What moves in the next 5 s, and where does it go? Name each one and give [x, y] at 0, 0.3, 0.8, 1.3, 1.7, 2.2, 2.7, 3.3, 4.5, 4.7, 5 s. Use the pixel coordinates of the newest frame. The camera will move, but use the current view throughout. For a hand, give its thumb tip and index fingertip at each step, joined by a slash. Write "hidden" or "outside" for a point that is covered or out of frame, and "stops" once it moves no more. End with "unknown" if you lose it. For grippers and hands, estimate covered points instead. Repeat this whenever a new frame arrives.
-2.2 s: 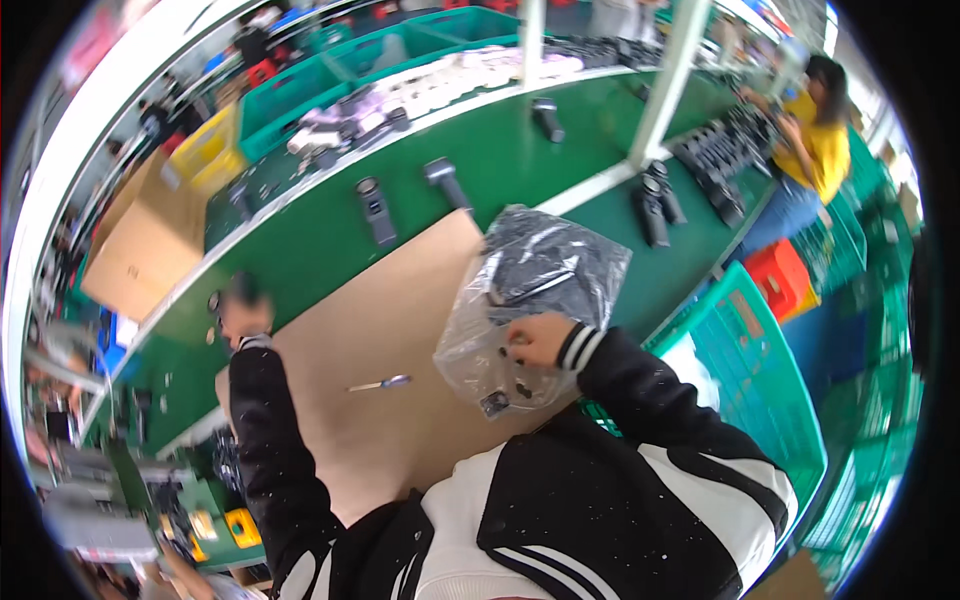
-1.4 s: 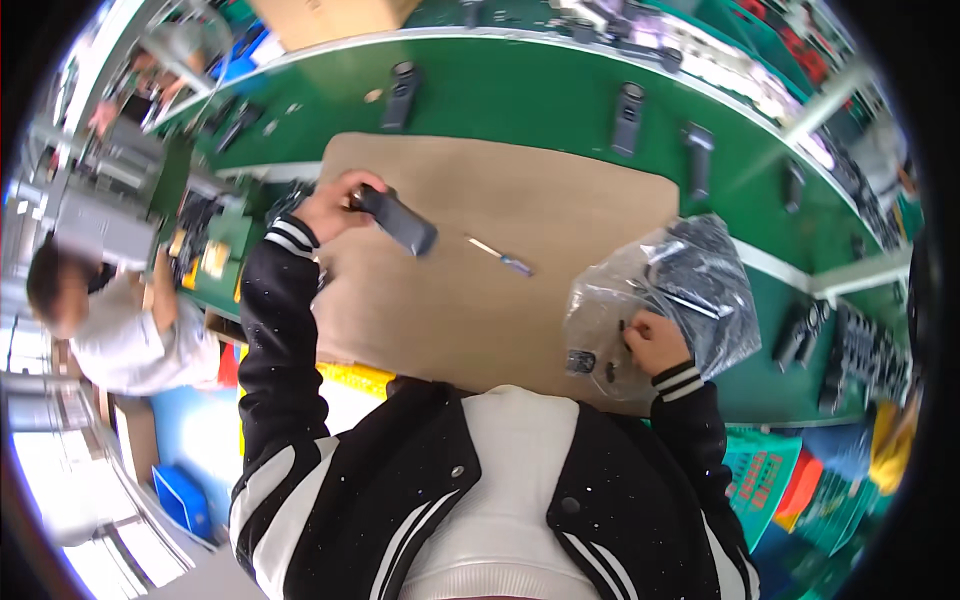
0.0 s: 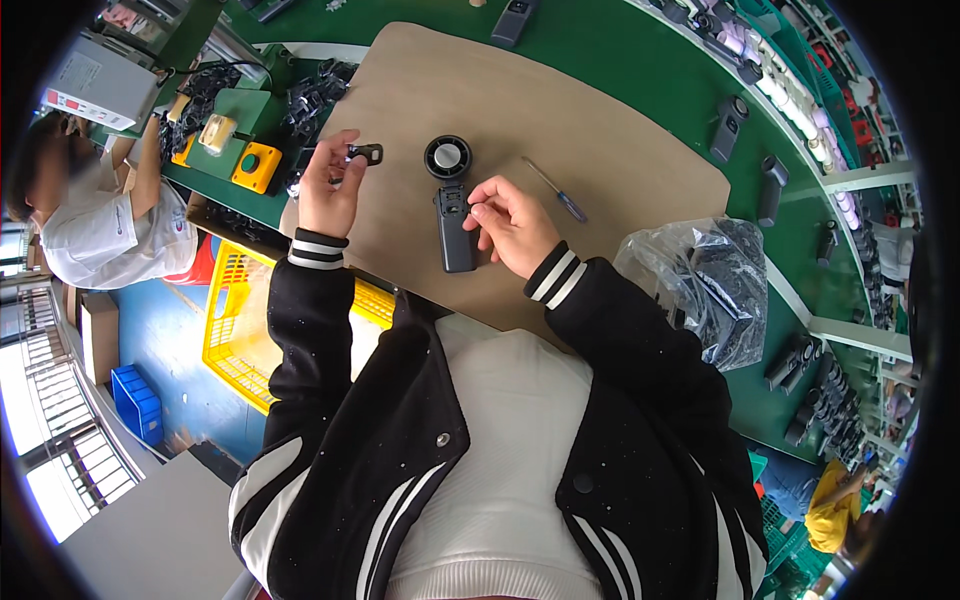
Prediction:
dark gray handheld fan: [451, 202] [452, 205] [450, 201] [448, 200] [450, 205] [465, 175] [473, 161] [500, 147] [601, 66] stops
small blue-handled screwdriver: [558, 192] [558, 192] [558, 192] [558, 192] [558, 192] [558, 192] [558, 192] [558, 192] [558, 192] [558, 192] [523, 186]
small glossy black faceplate: [365, 153] [416, 180] [428, 188] [444, 191] [446, 197] [459, 173] hidden hidden hidden hidden hidden
left hand: [360, 165]/[361, 141] [411, 192]/[407, 162] [417, 202]/[414, 168] [427, 202]/[424, 171] [434, 206]/[432, 191] [446, 193]/[442, 160] [454, 183]/[449, 151] [483, 152]/[482, 141] [468, 121]/[468, 103] [480, 139]/[482, 121] [502, 180]/[517, 166]
right hand: [479, 217]/[473, 215] [461, 213]/[457, 206] [465, 200]/[470, 193] [463, 202]/[469, 201] [460, 213]/[461, 190] [468, 194]/[470, 164] [474, 172]/[471, 150] [502, 148]/[496, 133] [568, 144]/[557, 123] [659, 202]/[644, 198] [608, 268]/[601, 273]

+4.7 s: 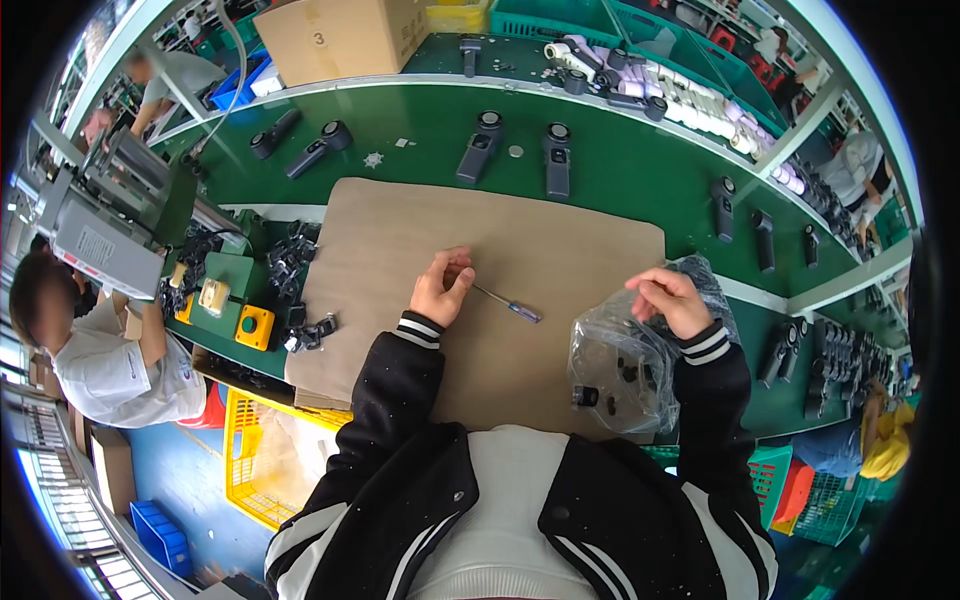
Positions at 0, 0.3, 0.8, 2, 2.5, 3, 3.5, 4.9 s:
dark gray handheld fan: [274, 133] [274, 133] [274, 133] [274, 133] [274, 133] [274, 133] [274, 133] [428, 261]
small silver disc: [516, 151] [516, 151] [516, 151] hidden [570, 170] [469, 214] [379, 261] [379, 261]
small blue-handled screwdriver: [510, 304] [520, 311] [522, 286] stops
left hand: [469, 274]/[467, 254] [497, 307]/[508, 291] [516, 248]/[522, 239] [550, 164]/[554, 153] [559, 162]/[569, 150] [428, 225]/[428, 203] [347, 221]/[339, 202] [394, 237]/[423, 215]
right hand: [644, 289]/[629, 290] [613, 363]/[607, 369] [593, 374]/[599, 363] [582, 371]/[589, 364] [589, 375]/[593, 367] [619, 355]/[623, 341] [617, 361]/[619, 354] [617, 355]/[610, 355]

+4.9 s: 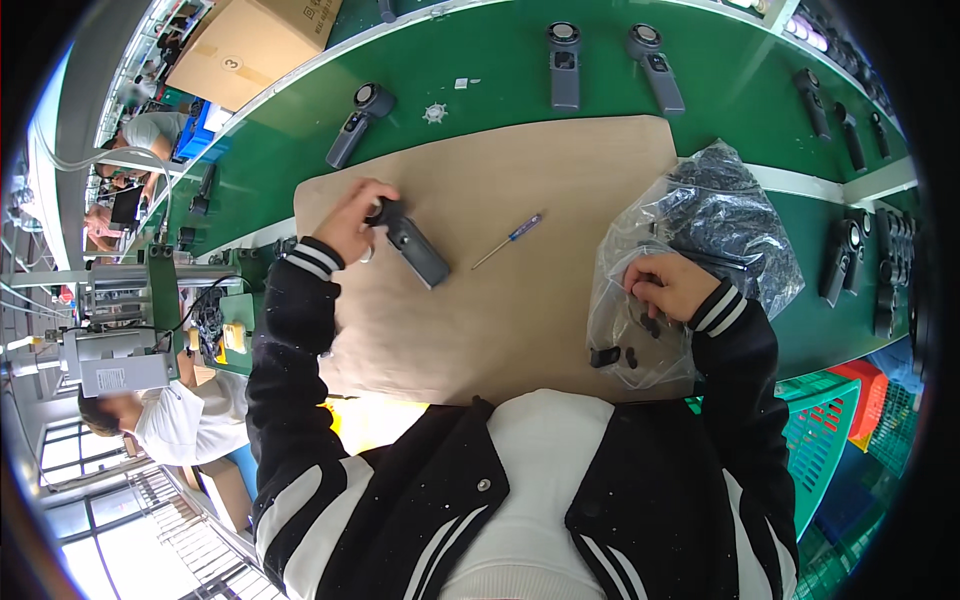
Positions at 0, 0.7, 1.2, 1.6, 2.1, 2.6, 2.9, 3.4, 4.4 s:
clump of small white scraps: [435, 112] [474, 106] [507, 75] [520, 75] [537, 74] [562, 73] [558, 63] [491, 24] hidden
left hand: [369, 225]/[387, 194] [456, 110]/[456, 86] [483, 84]/[489, 62] [496, 84]/[502, 66] [506, 82]/[518, 64] [523, 79]/[538, 64] [520, 69]/[538, 50] [468, 40]/[475, 20] [360, 187]/[344, 148]
right hand: [643, 295]/[635, 296] [635, 293]/[635, 294] [627, 294]/[628, 294] [628, 293]/[627, 294] [626, 293]/[627, 296] [621, 295]/[625, 294] [620, 298]/[622, 296] [627, 296]/[629, 295] [645, 300]/[636, 294]

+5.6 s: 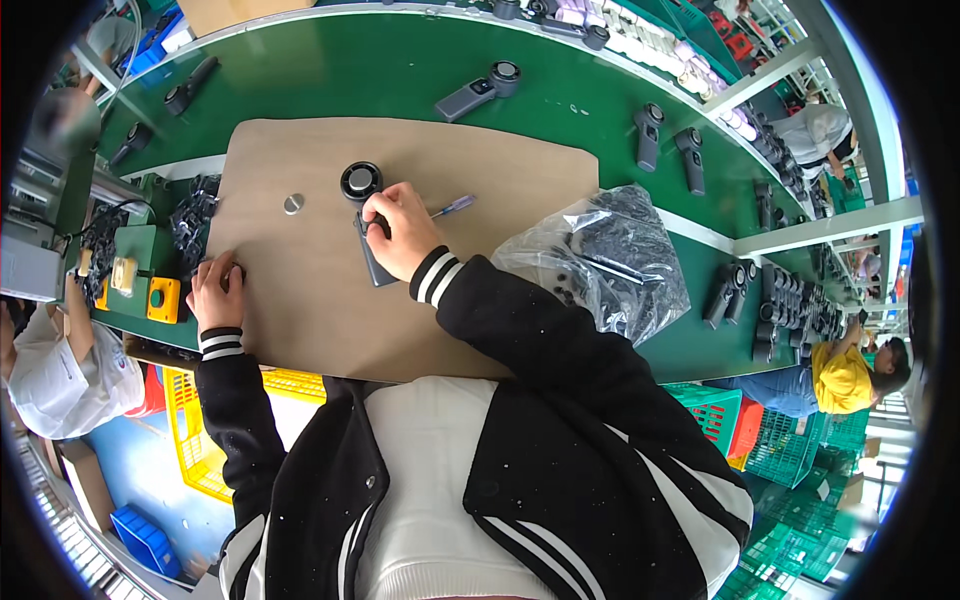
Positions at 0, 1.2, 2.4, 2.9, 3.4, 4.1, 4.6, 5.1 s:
dark gray handheld fan: [369, 222] [357, 221] [353, 196] [346, 203] [347, 209] [366, 211] [365, 192] [364, 184]
small glossy black faceplate: hidden [360, 219] [357, 200] [349, 202] [351, 207] [364, 205] [367, 197] [371, 188]
left hand: [237, 279]/[229, 255] [349, 229]/[349, 224] [352, 223]/[344, 196] [344, 225]/[338, 196] [345, 228]/[339, 200] [359, 226]/[349, 198] [358, 215]/[358, 196] [358, 183]/[358, 171]
right hand: [378, 230]/[370, 219] [373, 221]/[381, 225] [373, 213]/[371, 187] [366, 211]/[360, 186] [364, 219]/[361, 194] [374, 219]/[371, 195] [373, 208]/[371, 197] [373, 183]/[376, 179]

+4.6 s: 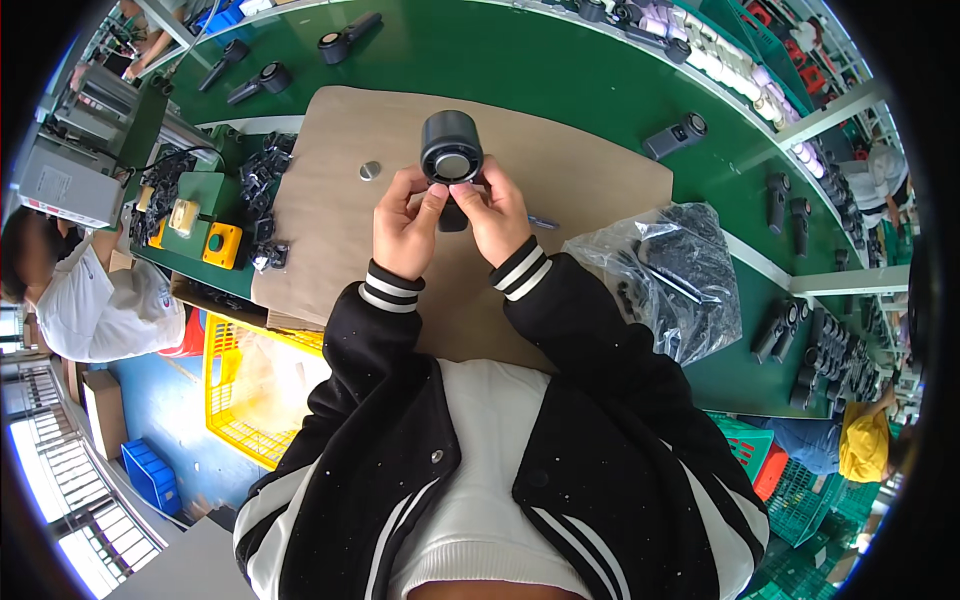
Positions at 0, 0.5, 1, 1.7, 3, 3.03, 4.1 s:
dark gray handheld fan: [451, 168] [443, 157] [506, 88] [621, 66] stops
dark gray handheld fan: [348, 37] [348, 37] [348, 37] [390, 27] [438, 240] stops
left hand: [440, 191]/[441, 173] [441, 160]/[442, 149] [438, 160]/[440, 146] [387, 47]/[354, 26] [286, 170]/[282, 152] [284, 169]/[279, 152] [405, 231]/[408, 204]
right hand: [455, 187]/[454, 176] [457, 162]/[459, 159] [486, 125]/[493, 123] [604, 321]/[610, 300] [623, 313]/[625, 309] [624, 311]/[627, 306] [457, 246]/[455, 239]

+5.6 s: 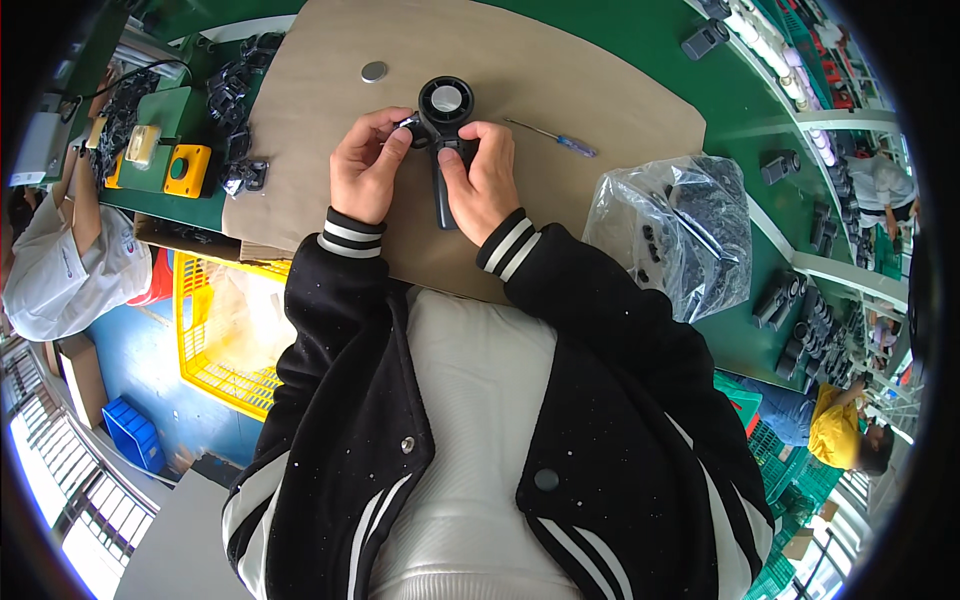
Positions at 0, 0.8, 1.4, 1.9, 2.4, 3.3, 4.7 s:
dark gray handheld fan: [447, 150] [451, 151] [458, 138] [512, 137] [621, 125] [720, 43] [720, 43]
dark gray handheld fan: outside outside outside outside outside outside [430, 161]
small glossy black faceplate: [414, 130] [448, 142] [455, 139] [501, 139] hidden hidden hidden
left hand: [408, 136]/[412, 114] [439, 155]/[423, 146] [445, 159]/[442, 128] [484, 166]/[484, 123] [585, 157]/[586, 141] [498, 0]/outside [307, 56]/[296, 33]
right hand: [455, 154]/[468, 136] [462, 153]/[479, 156] [469, 155]/[466, 123] [517, 158]/[519, 128] [619, 147]/[608, 130] [675, 88]/[672, 76] [626, 272]/[640, 264]

